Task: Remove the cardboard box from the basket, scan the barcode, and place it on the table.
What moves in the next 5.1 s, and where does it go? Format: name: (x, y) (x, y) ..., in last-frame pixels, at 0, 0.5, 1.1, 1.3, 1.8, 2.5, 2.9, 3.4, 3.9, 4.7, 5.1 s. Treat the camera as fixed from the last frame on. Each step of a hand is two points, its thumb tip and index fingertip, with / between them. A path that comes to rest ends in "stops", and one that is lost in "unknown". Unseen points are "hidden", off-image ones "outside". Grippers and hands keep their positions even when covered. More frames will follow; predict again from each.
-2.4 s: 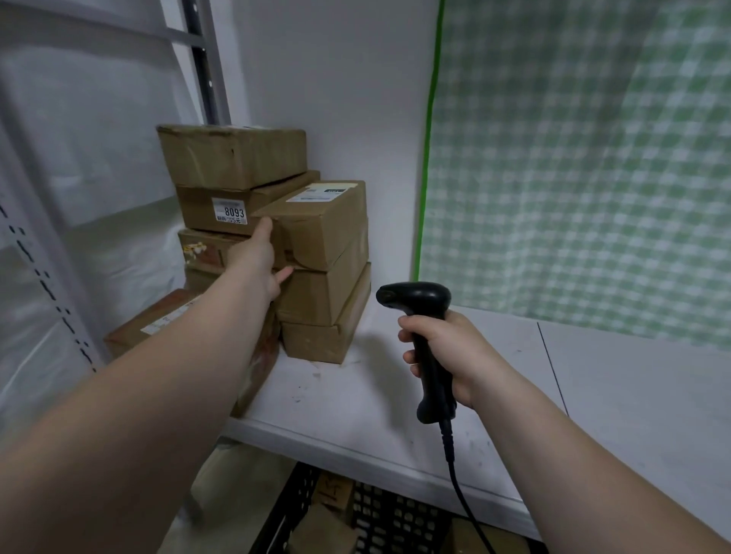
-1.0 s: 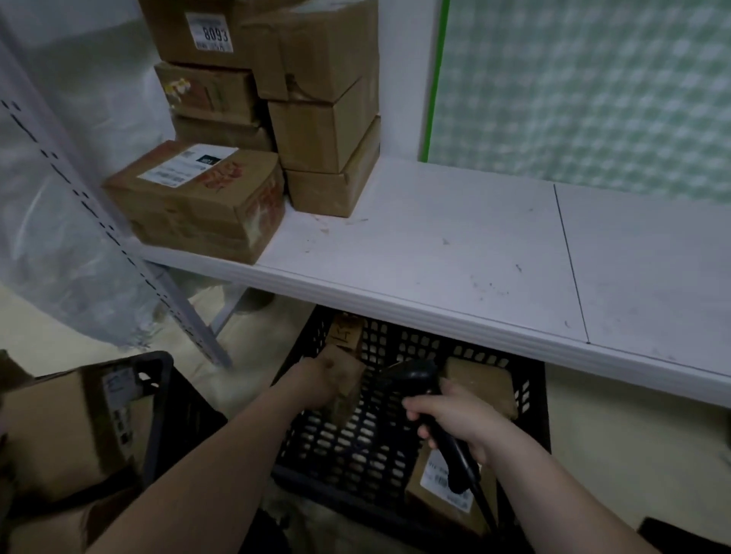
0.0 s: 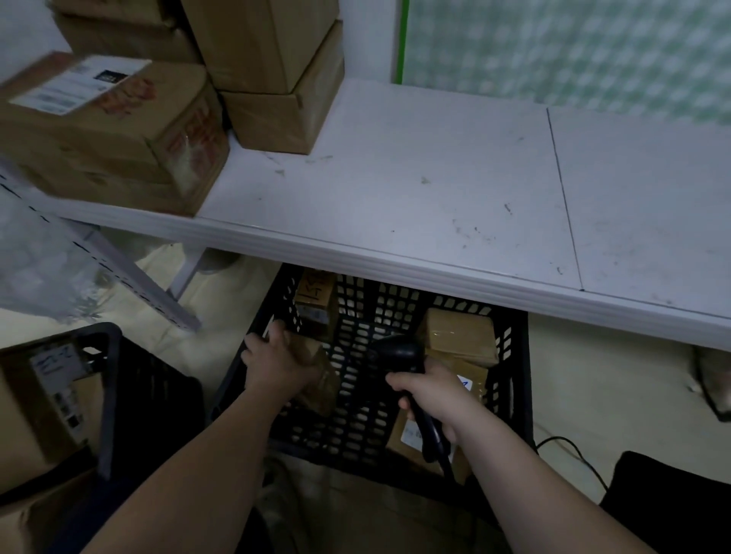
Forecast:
black handheld barcode scanner: (413, 388) (446, 386) (579, 323) (604, 299) (560, 281) (512, 306) (503, 284) (496, 54) outside (419, 158) (388, 336)
long cardboard box with white Chinese lettering: (306, 371) (324, 357) (353, 351) (372, 329) (325, 235) (311, 238) (299, 215) outside outside outside outside
left hand: (320, 368)/(281, 327) (250, 311)/(239, 281) (193, 364)/(194, 271) (187, 287)/(199, 267) (249, 316)/(203, 240) (252, 305)/(187, 239) (239, 277)/(193, 230) outside outside (264, 60)/(278, 56) (295, 310)/(303, 305)
right hand: (386, 377)/(391, 369) (416, 354)/(425, 342) (553, 290)/(554, 275) (580, 264)/(584, 243) (525, 256)/(520, 237) (461, 311)/(479, 293) (452, 294)/(468, 272) (436, 71)/(446, 50) outside (382, 178)/(390, 156) (359, 350)/(368, 328)

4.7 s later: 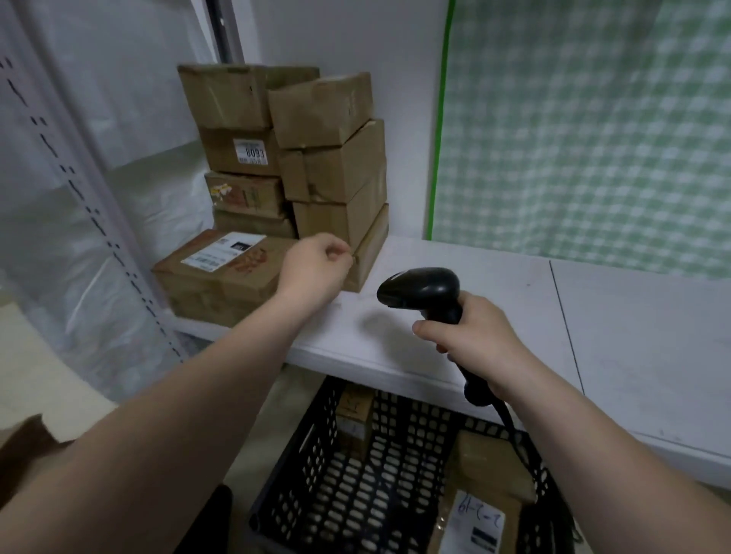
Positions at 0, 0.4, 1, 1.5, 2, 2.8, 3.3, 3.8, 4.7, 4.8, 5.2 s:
black handheld barcode scanner: (439, 313) (418, 449) (421, 464) (421, 466) (427, 470) (487, 472) (500, 486) (514, 432) (487, 407) (485, 407) (490, 403)
narrow cardboard box with label on its end: (354, 419) (354, 419) (356, 413) (359, 439) (355, 477) (354, 433) (374, 397) (345, 399) (334, 409) (329, 412) (321, 414)
left hand: (343, 251)/(351, 247) (339, 419)/(345, 415) (365, 427)/(371, 400) (352, 426)/(355, 409) (320, 404)/(308, 404) (252, 380)/(260, 395) (364, 414)/(349, 372) (354, 392)/(328, 358) (343, 392)/(329, 361) (337, 393)/(329, 368) (326, 390)/(326, 381)
right hand: (413, 324)/(419, 309) (393, 460)/(401, 440) (396, 474)/(409, 459) (400, 470)/(411, 460) (403, 479)/(414, 455) (436, 515)/(450, 455) (452, 485)/(451, 473) (468, 434)/(481, 433) (464, 423)/(486, 427) (465, 425)/(486, 428) (473, 422)/(487, 421)

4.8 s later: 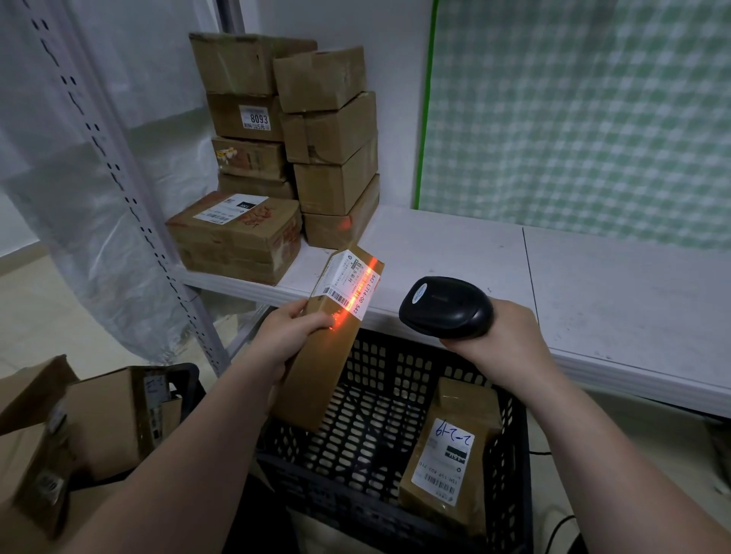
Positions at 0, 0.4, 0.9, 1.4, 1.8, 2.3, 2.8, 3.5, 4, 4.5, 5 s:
black handheld barcode scanner: (452, 314) (456, 312) (425, 247) (427, 76) (417, 110) (436, 133) (471, 245) (488, 438) (482, 446) (494, 437) (509, 413)
narrow cardboard box with label on its end: (328, 336) (322, 337) (365, 231) (367, 21) outside (326, 7) (321, 21) stops
cardboard box marked 2-2-19: (442, 466) (442, 466) (442, 466) (442, 466) (442, 466) (442, 466) (442, 466) (444, 462) (444, 455) (429, 436) (397, 408)
left hand: (336, 315)/(328, 300) (326, 314)/(326, 310) (362, 201)/(358, 220) (346, 64)/(333, 14) (320, 1)/outside (316, 18)/outside (395, 186)/(398, 184) (445, 459)/(418, 451) (430, 442)/(425, 443) (402, 416)/(406, 407) (346, 355)/(360, 373)
right hand: (437, 329)/(453, 328) (443, 328)/(454, 324) (379, 253)/(390, 224) (389, 74)/(398, 64) (390, 108)/(398, 106) (412, 130)/(417, 128) (446, 259)/(451, 249) (474, 458)/(477, 452) (463, 460)/(464, 447) (467, 435)/(469, 427) (474, 401)/(477, 392)

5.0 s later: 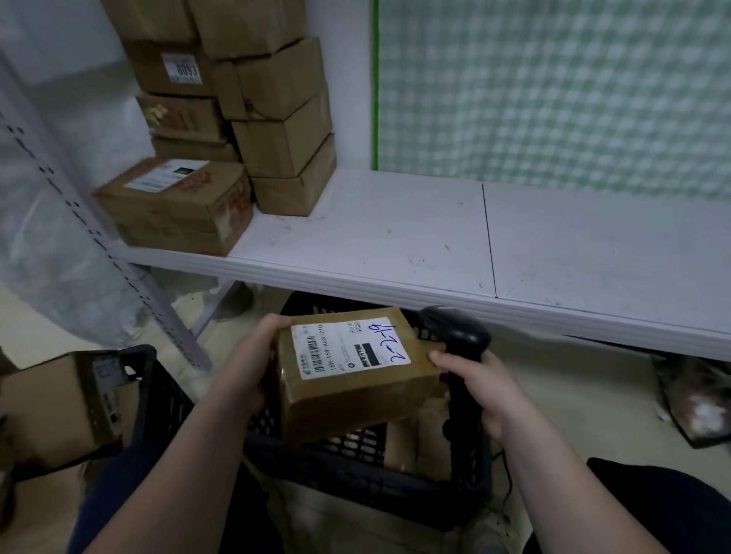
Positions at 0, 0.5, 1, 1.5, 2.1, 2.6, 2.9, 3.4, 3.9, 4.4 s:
black handheld barcode scanner: (460, 363) (479, 352) (489, 333) (487, 318) (468, 299) (463, 297) (454, 296) (439, 285) (426, 284) (433, 285)
cardboard box marked 2-2-19: (352, 368) (370, 330) (405, 271) (371, 268) (354, 291) (349, 292) (309, 263) (302, 232) (298, 222) (298, 222)
left hand: (296, 320)/(311, 337) (301, 261)/(328, 282) (373, 276)/(345, 274) (358, 279)/(336, 268) (341, 294)/(326, 277) (333, 292)/(318, 285) (301, 250)/(296, 272) (273, 204)/(282, 220) (320, 234)/(304, 220) (321, 234)/(306, 221)
right hand: (426, 355)/(430, 346) (446, 337)/(424, 330) (461, 294)/(450, 285) (453, 302)/(463, 298) (422, 297)/(425, 306) (418, 297)/(420, 308) (411, 293)/(413, 297) (403, 283)/(403, 286) (392, 282)/(393, 285) (399, 282)/(400, 285)

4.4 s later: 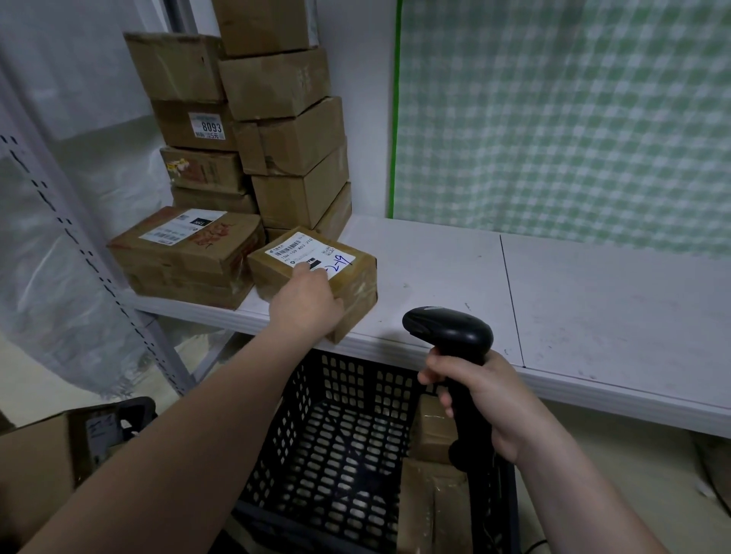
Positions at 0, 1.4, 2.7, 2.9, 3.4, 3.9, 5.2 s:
black handheld barcode scanner: (461, 366) (469, 463) (448, 483) (442, 466) (418, 464) (491, 437) (493, 368)
cardboard box marked 2-2-19: (313, 278) (281, 273) stops
cardboard box with red print marked 2-2-1: (434, 507) (434, 507) (392, 473) (378, 453) (347, 448) (360, 427) (383, 310)
left hand: (337, 294)/(322, 278) (374, 408)/(378, 398) (419, 481)/(359, 449) (417, 481)/(350, 430) (385, 471)/(317, 421) (287, 435)/(326, 445) (360, 338)/(342, 315)
right hand: (423, 360)/(424, 363) (447, 481)/(450, 478) (428, 489)/(421, 477) (421, 475)/(414, 458) (389, 479)/(385, 443) (448, 423)/(458, 410) (440, 357)/(451, 322)

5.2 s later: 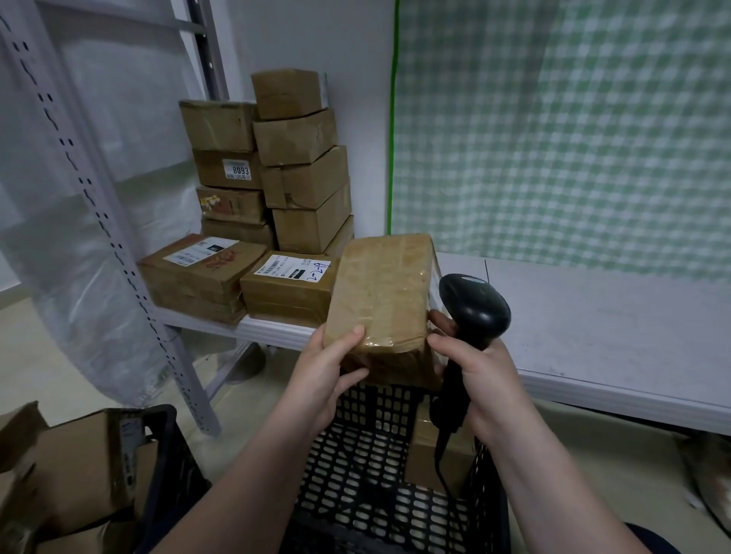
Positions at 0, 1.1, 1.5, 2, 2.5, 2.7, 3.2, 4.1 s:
black handheld barcode scanner: (464, 343) (459, 335) (457, 335) (402, 299) (356, 290) (353, 290) (352, 293) (382, 279)
cardboard box marked 2-2-19: (290, 286) (290, 286) (290, 286) (290, 286) (290, 286) (290, 286) (290, 286) (319, 275)
cardboard box with red print marked 2-2-1: (383, 306) (383, 313) (381, 313) (265, 226) (184, 222) (176, 219) (187, 221) (187, 221)
left hand: (365, 327)/(350, 315) (354, 336)/(338, 324) (355, 334)/(338, 325) (221, 249)/(230, 258) (185, 202)/(192, 231) (189, 197)/(196, 230) (228, 272)/(237, 281) (285, 257)/(266, 275)
right hand: (426, 338)/(433, 309) (428, 317)/(427, 325) (424, 317)/(423, 326) (368, 288)/(370, 290) (328, 285)/(332, 286) (328, 285)/(332, 285) (328, 283)/(337, 278) (360, 265)/(366, 260)

